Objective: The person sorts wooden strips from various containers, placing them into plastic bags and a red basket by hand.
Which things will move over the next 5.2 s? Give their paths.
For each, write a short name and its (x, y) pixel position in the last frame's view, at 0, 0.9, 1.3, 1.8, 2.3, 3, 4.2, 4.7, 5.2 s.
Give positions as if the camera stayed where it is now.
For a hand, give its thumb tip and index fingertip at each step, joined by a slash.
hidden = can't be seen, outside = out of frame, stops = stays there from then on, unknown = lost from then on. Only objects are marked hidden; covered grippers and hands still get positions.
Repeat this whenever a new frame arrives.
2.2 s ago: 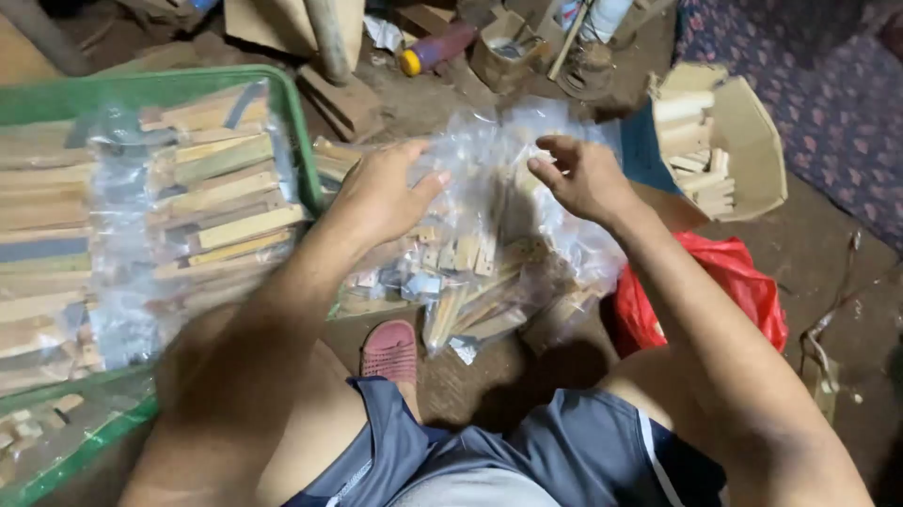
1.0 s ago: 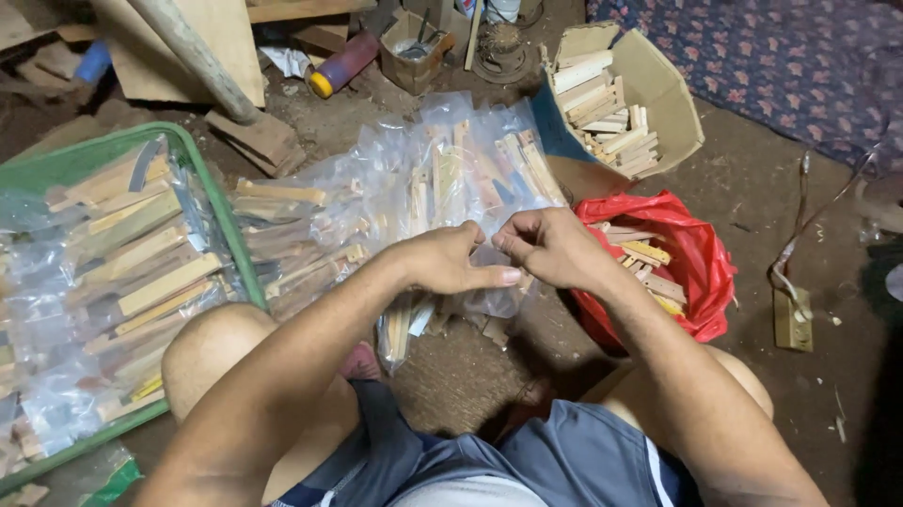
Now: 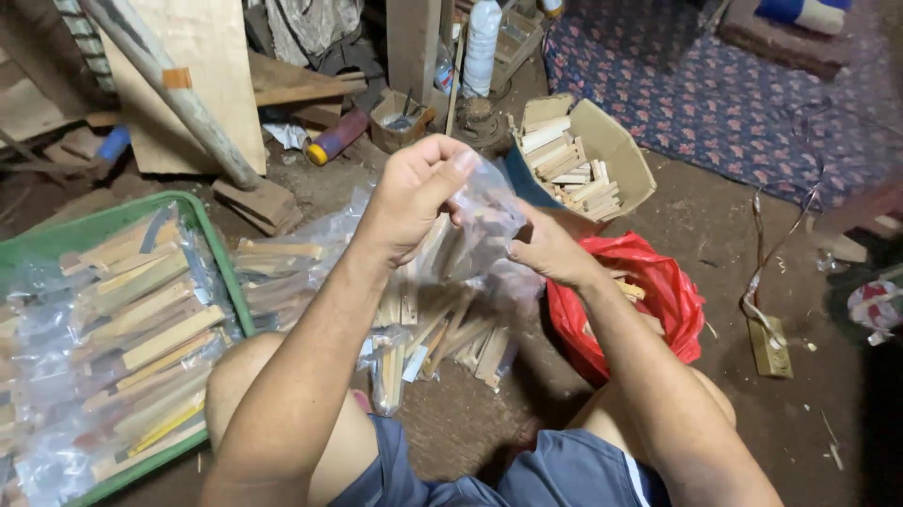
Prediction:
clear plastic bag of wooden strips: (473, 225) (569, 143) (592, 158) (597, 183) (574, 195) (527, 228) (515, 237) (522, 294) (518, 289)
left hand: (468, 155)/(476, 158) (542, 244)/(532, 236) (557, 259)/(553, 221) (555, 252)/(554, 229) (549, 233)/(544, 201) (511, 221)/(521, 218) (509, 206)/(501, 226) (510, 258)/(507, 257) (517, 284)/(511, 289)
right hand: (505, 249)/(496, 196) (618, 164)/(584, 166) (608, 179)/(612, 184) (593, 181)/(613, 167) (579, 183)/(593, 170) (541, 206)/(581, 158) (576, 233)/(595, 234) (541, 278)/(556, 268) (614, 251)/(619, 254)

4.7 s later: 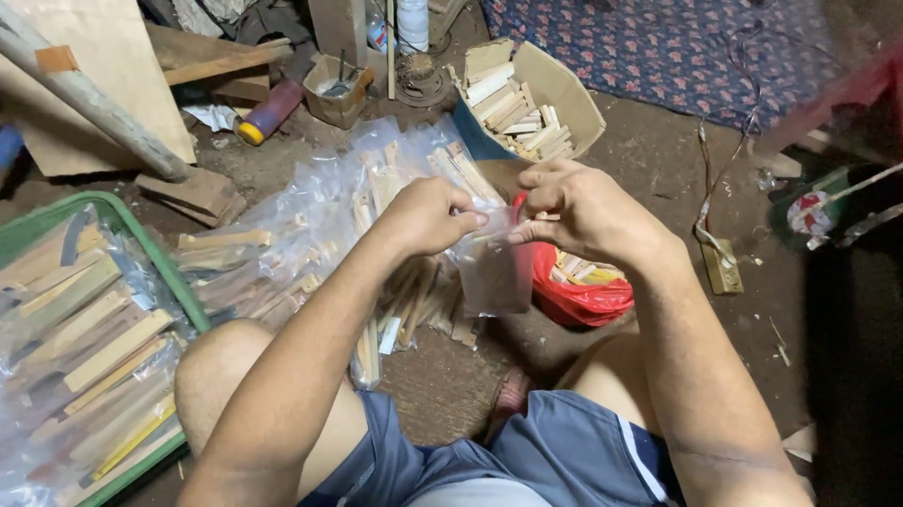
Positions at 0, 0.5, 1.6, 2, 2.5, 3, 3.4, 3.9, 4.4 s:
clear plastic bag of wooden strips: (494, 261) (491, 253) (507, 187) (502, 194) (504, 183) (509, 185) (513, 192) (508, 201) (515, 192)
tan wooden strip: hidden hidden hidden hidden hidden hidden (657, 170) (545, 175) hidden
left hand: (477, 225)/(474, 224) (489, 250)/(483, 255) (510, 137)/(510, 148) (519, 144)/(519, 153) (503, 143)/(507, 148) (499, 145)/(507, 148) (511, 152)/(517, 155) (514, 160)/(516, 166) (511, 159)/(514, 164)
right hand: (511, 242)/(525, 229) (582, 203)/(588, 205) (721, 119)/(723, 108) (526, 176)/(520, 156) (608, 207)/(608, 210) (575, 283)/(584, 281) (661, 166)/(665, 161) (539, 187)/(544, 161) (535, 176)/(560, 145)

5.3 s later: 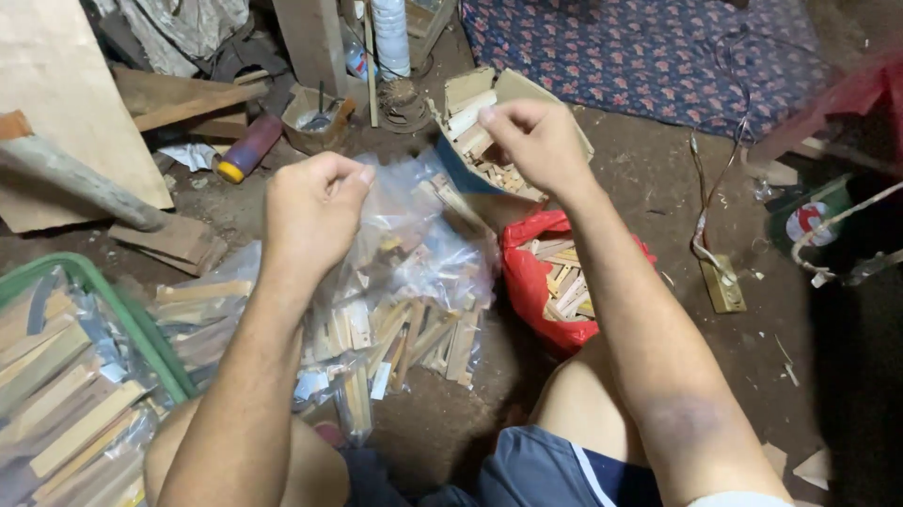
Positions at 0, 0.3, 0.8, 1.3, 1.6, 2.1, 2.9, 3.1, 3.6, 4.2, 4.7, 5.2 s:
clear plastic bag of wooden strips: (384, 225) (392, 184) (389, 184) (376, 191) (383, 190) (405, 219) (408, 185) (409, 178) (400, 190) (396, 210) (398, 225) (383, 287)
short pale wooden strip: hidden hidden hidden (526, 165) (543, 69) (409, 190) hidden hidden hidden hidden hidden hidden
short pinkish wooden strip: hidden hidden hidden hidden hidden hidden hidden hidden (462, 110) (397, 174) hidden hidden
left hand: (362, 183)/(371, 179) (353, 124)/(361, 122) (365, 148)/(372, 147) (360, 153)/(366, 151) (368, 152)/(374, 149) (394, 165)/(401, 161) (389, 153)/(399, 154) (394, 148)/(401, 147) (383, 148)/(387, 154) (381, 161)/(389, 157) (385, 168)/(393, 162) (391, 211)/(399, 176)
right hand: (491, 121)/(484, 125) (548, 158)/(556, 152) (517, 179)/(542, 175) (537, 167)/(551, 168) (569, 87)/(567, 91) (429, 188)/(436, 184) (535, 175)/(555, 174) (517, 197)/(534, 182) (494, 111)/(487, 101) (410, 184)/(407, 168) (396, 232)/(402, 157) (402, 297)/(421, 275)

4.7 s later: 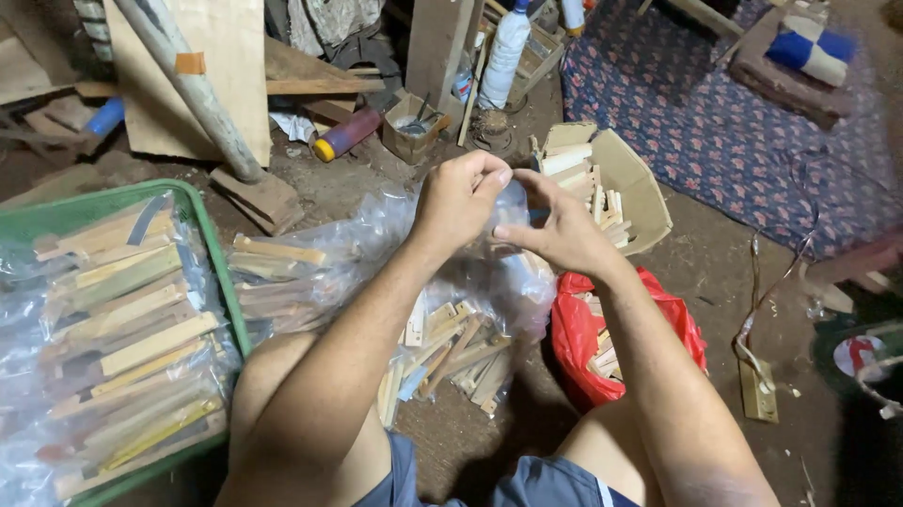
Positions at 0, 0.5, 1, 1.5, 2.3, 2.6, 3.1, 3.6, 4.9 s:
clear plastic bag of wooden strips: (494, 232) (479, 280) (552, 277) (519, 145) (470, 161) (488, 174) (522, 195) (579, 259) (592, 167)
left hand: (499, 179)/(509, 176) (510, 216)/(524, 188) (523, 318)/(509, 229) (531, 232)/(518, 216) (507, 216)/(499, 190) (496, 203)/(498, 188) (534, 241)/(534, 216) (565, 249)/(573, 265) (552, 300)/(546, 269)
right hand: (494, 237)/(513, 174) (495, 293)/(514, 279) (600, 234)/(619, 233) (531, 239)/(557, 168) (512, 266)/(504, 257) (502, 282)/(507, 274) (588, 252)/(602, 220) (610, 253)/(592, 243) (544, 286)/(568, 261)

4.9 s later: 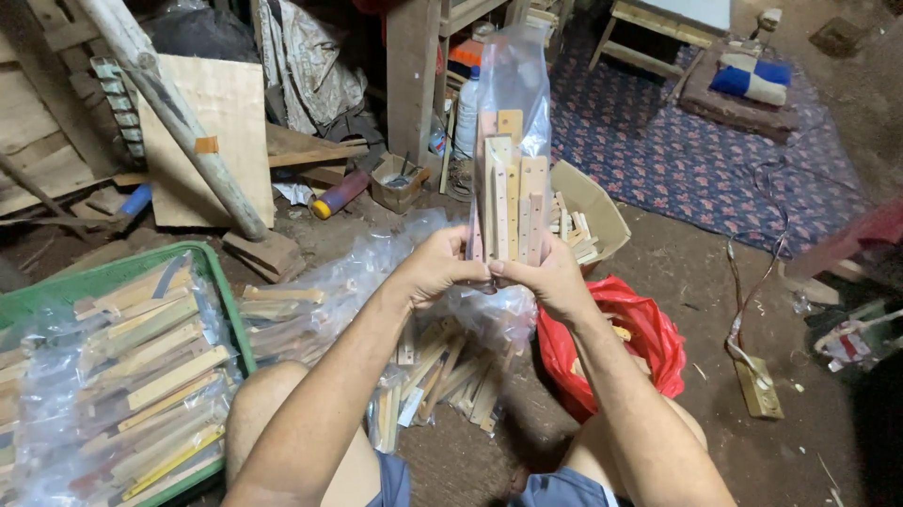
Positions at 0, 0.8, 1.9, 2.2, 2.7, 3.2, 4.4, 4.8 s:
clear plastic bag of wooden strips: (511, 169) (493, 169) (495, 162) (533, 169) (540, 173) (571, 162) (541, 235) (494, 253)
left hand: (498, 276)/(492, 254) (491, 286)/(496, 233) (491, 250)/(489, 243) (485, 268)/(493, 251) (487, 259)/(497, 240) (505, 271)/(502, 239) (511, 304)/(511, 279) (509, 248)/(504, 235)
right hand: (491, 267)/(510, 246) (501, 247)/(515, 230) (507, 249)/(517, 221) (508, 250)/(516, 237) (500, 252)/(508, 236) (517, 238)/(533, 216) (584, 190)/(577, 198) (542, 196)/(536, 179)

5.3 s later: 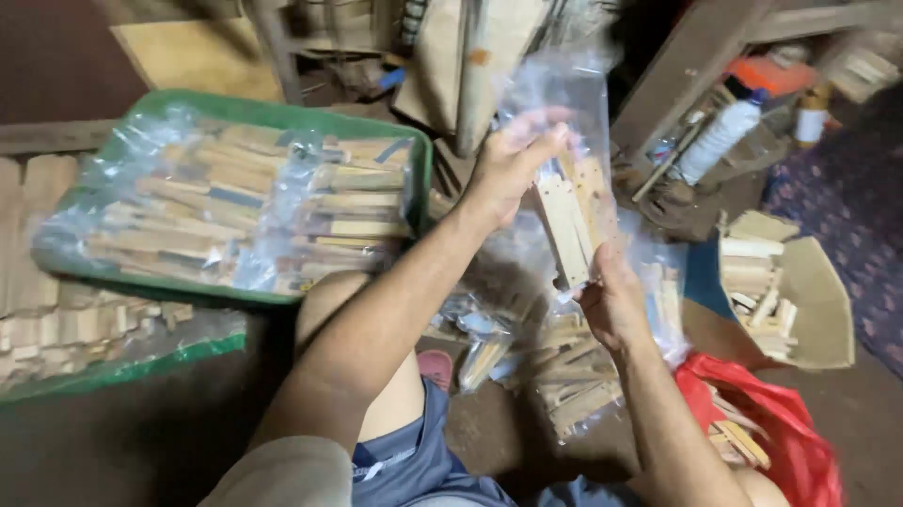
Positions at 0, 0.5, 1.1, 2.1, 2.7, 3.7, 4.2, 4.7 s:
clear plastic bag of wooden strips: (567, 190) (356, 136) (198, 155) hidden hidden hidden hidden hidden
clear plastic bag of wooden strips: hidden hidden hidden (626, 350) (636, 346) (678, 343) (679, 297) (668, 314)
left hand: (569, 128)/(565, 111) (296, 71)/(301, 64) (117, 125)/(133, 139) (484, 180)/(484, 163) (643, 292)/(637, 276) (684, 331)/(689, 342) (678, 272)/(673, 295) (671, 265)/(669, 263)
right hand: (611, 245)/(597, 241) (417, 187)/(411, 197) (268, 176)/(281, 187) (607, 263)/(605, 269) (640, 377)/(654, 376) (714, 332)/(732, 314) (752, 323)/(779, 327) (699, 287)/(709, 287)

